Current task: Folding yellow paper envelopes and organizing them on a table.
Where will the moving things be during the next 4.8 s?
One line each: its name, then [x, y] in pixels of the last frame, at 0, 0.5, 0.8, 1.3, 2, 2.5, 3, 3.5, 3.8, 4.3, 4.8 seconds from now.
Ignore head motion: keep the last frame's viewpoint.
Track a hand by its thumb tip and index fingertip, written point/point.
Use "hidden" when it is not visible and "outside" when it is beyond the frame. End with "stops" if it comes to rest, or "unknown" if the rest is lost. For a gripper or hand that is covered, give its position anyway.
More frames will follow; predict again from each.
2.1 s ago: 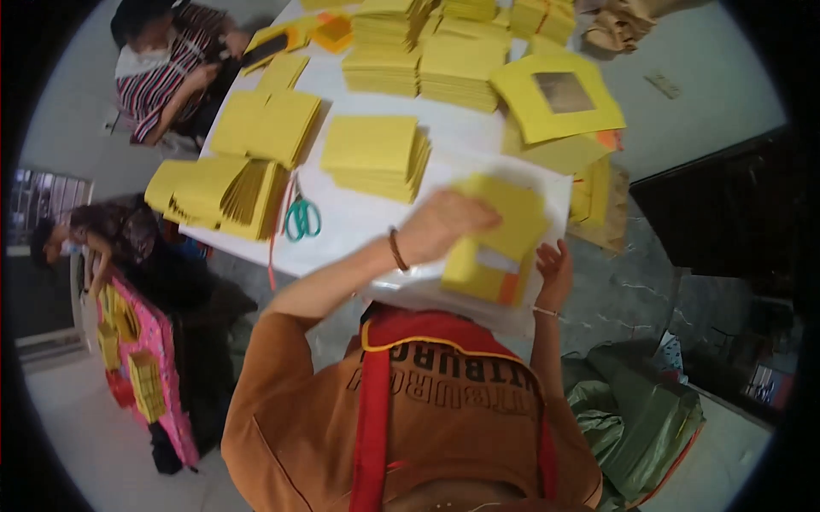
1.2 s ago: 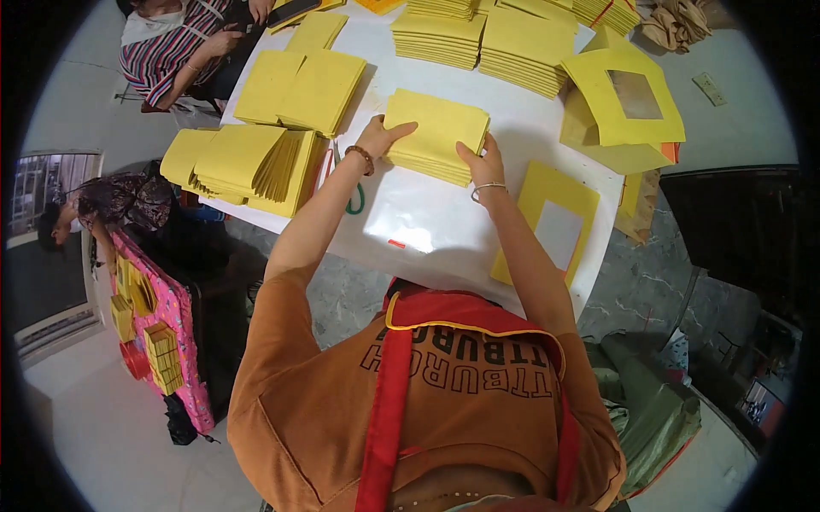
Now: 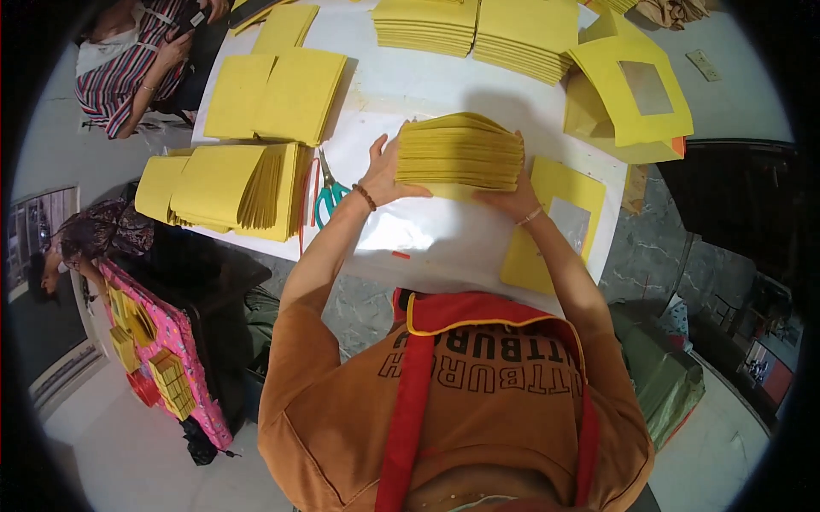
stack of folded yellow envelopes: [459, 155] [456, 140] [439, 138] [460, 151] [460, 159] [471, 152] [481, 177] [483, 167] [458, 169] [473, 178] [480, 168]
left hand: [427, 200]/[413, 129] [406, 176]/[385, 113] [437, 185]/[385, 116] [459, 197]/[417, 125] [450, 190]/[422, 145] [440, 199]/[398, 115] [442, 182]/[495, 116] [434, 192]/[384, 106] [427, 204]/[402, 141] [455, 202]/[486, 124] [451, 201]/[410, 108]
right hand: [472, 196]/[509, 131] [469, 186]/[469, 159] [534, 149]/[516, 123] [523, 110]/[483, 99] [488, 184]/[495, 135] [470, 187]/[487, 132] [465, 191]/[492, 118] [490, 201]/[536, 122] [475, 194]/[507, 126] [472, 191]/[489, 127] [479, 217]/[516, 115]

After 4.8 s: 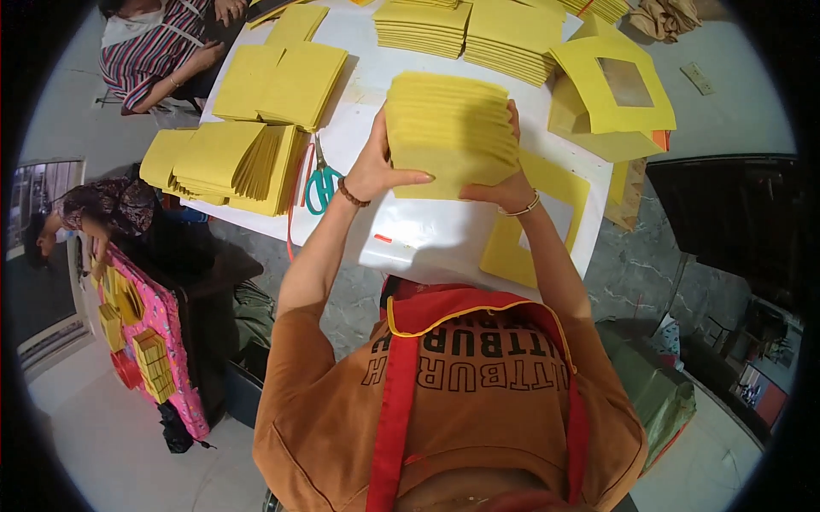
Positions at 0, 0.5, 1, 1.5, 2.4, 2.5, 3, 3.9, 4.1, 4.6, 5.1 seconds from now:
stack of folded yellow envelopes: [450, 133] [428, 150] [427, 147] [436, 144] [435, 144] [431, 141] [443, 129] [489, 166] [495, 174] [517, 182] [504, 184]
left hand: [432, 181]/[399, 95] [421, 188]/[405, 143] [415, 189]/[403, 145] [410, 175]/[399, 108] [402, 175]/[376, 107] [398, 176]/[379, 111] [369, 97]/[378, 88] [453, 154]/[449, 124] [466, 165]/[460, 133] [497, 172]/[483, 138] [499, 175]/[472, 143]
right hand: [457, 198]/[498, 107] [430, 202]/[444, 136] [447, 199]/[462, 106] [465, 178]/[472, 118] [452, 178]/[471, 131] [447, 176]/[468, 133] [483, 137]/[463, 143] [507, 175]/[475, 170] [514, 181]/[484, 173] [532, 187]/[499, 181] [515, 192]/[492, 186]

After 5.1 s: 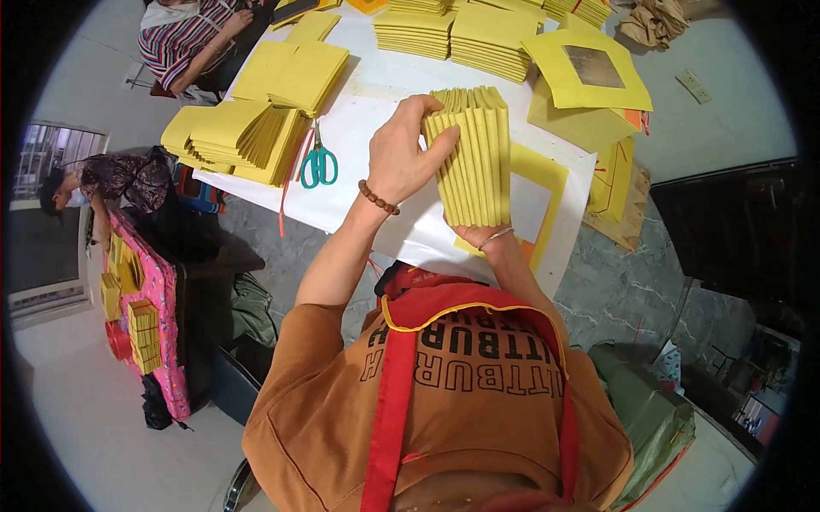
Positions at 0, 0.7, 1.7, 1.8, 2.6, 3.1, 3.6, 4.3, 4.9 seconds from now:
stack of folded yellow envelopes: [470, 154] [469, 157] [457, 158] [457, 158] [403, 116] [408, 133] [420, 129] [428, 127] [422, 133]
left hand: [454, 132]/[434, 109] [451, 132]/[430, 113] [435, 128]/[418, 109] [435, 128]/[417, 109] [390, 146]/[391, 73] [367, 165]/[357, 87] [412, 174]/[374, 102] [419, 173]/[410, 132] [418, 168]/[411, 145]
right hand: [489, 171]/[465, 163] [484, 176]/[460, 168] [477, 172]/[450, 168] [476, 172]/[450, 168] [449, 152]/[468, 115] [418, 156]/[435, 89] [419, 161]/[443, 90] [422, 157]/[444, 105] [424, 164]/[441, 113]

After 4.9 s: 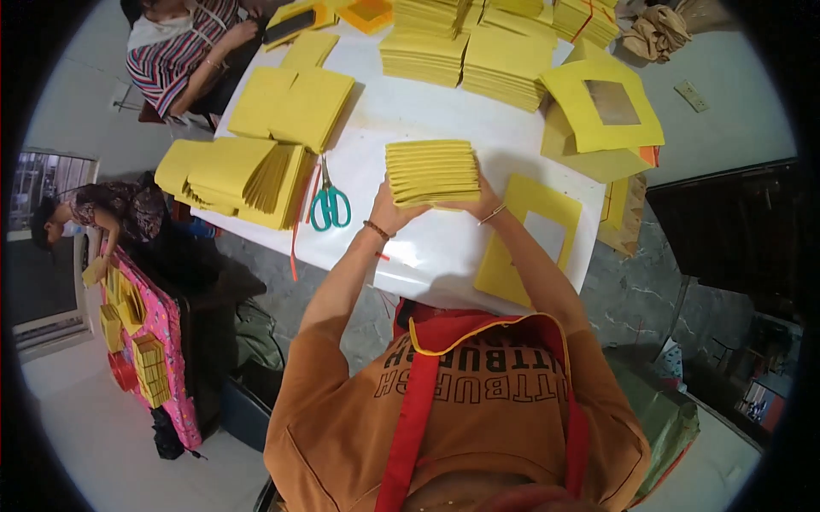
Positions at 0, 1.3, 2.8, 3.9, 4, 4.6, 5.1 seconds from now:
stack of folded yellow envelopes: [432, 173] [419, 187] [472, 86] [500, 15] [502, 17] [498, 23] [500, 23]
left hand: [428, 208]/[419, 184] [387, 193]/[378, 144] [426, 114]/[425, 90] [491, 6]/[493, 12] [491, 7]/[495, 13] [491, 10]/[490, 20] [497, 9]/[488, 19]
right hand: [437, 207]/[452, 153] [467, 202]/[477, 150] [505, 120]/[481, 110] [501, 137]/[487, 125] [496, 139]/[481, 129] [486, 141]/[475, 135] [477, 148]/[466, 142]

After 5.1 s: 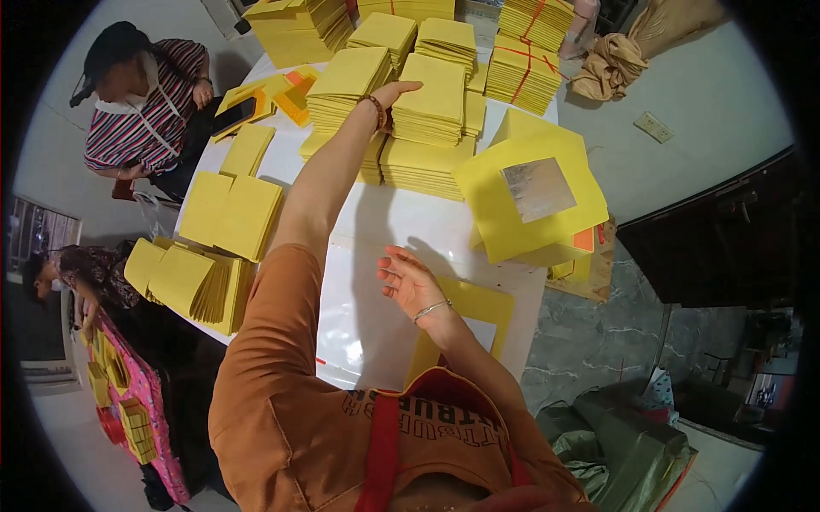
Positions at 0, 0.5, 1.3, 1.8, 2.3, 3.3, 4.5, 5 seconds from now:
left hand: [423, 83]/[419, 94] [428, 88]/[411, 87] [424, 291]/[418, 265] [433, 331]/[421, 305] [445, 395]/[463, 382] [447, 372]/[446, 369] [432, 351]/[430, 344] [424, 369]/[433, 359]
right hand: [395, 259]/[387, 249] [394, 266]/[386, 255] [523, 329]/[527, 316] [501, 346]/[507, 329] [486, 365]/[486, 356] [498, 359]/[487, 357] [484, 361]/[486, 348] [492, 381]/[491, 379]

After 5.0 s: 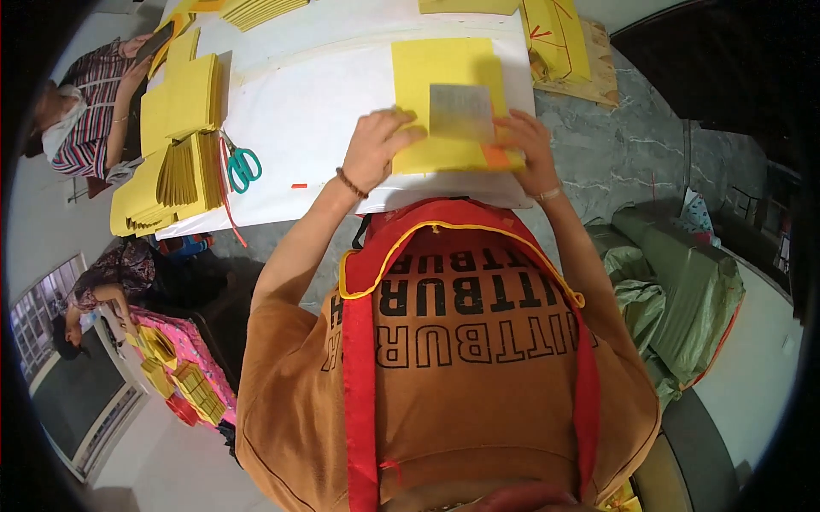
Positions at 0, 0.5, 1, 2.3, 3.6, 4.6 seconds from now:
yellow paper sheet with silver square: [452, 113] [453, 127] [449, 122] [447, 126] [322, 98] [322, 96]
yellow paper sheet with silver square: hidden [440, 76] [440, 76] [440, 76] [440, 76] [451, 97]
left hand: [412, 145]/[418, 128] [418, 145]/[415, 140] [418, 131]/[415, 128] [455, 152]/[457, 116] [344, 121]/[335, 97] [446, 149]/[443, 145]
right hand: [503, 147]/[499, 139] [487, 149]/[487, 136] [481, 135]/[487, 115] [463, 187]/[470, 143] [506, 141]/[503, 125] [501, 122]/[489, 123]

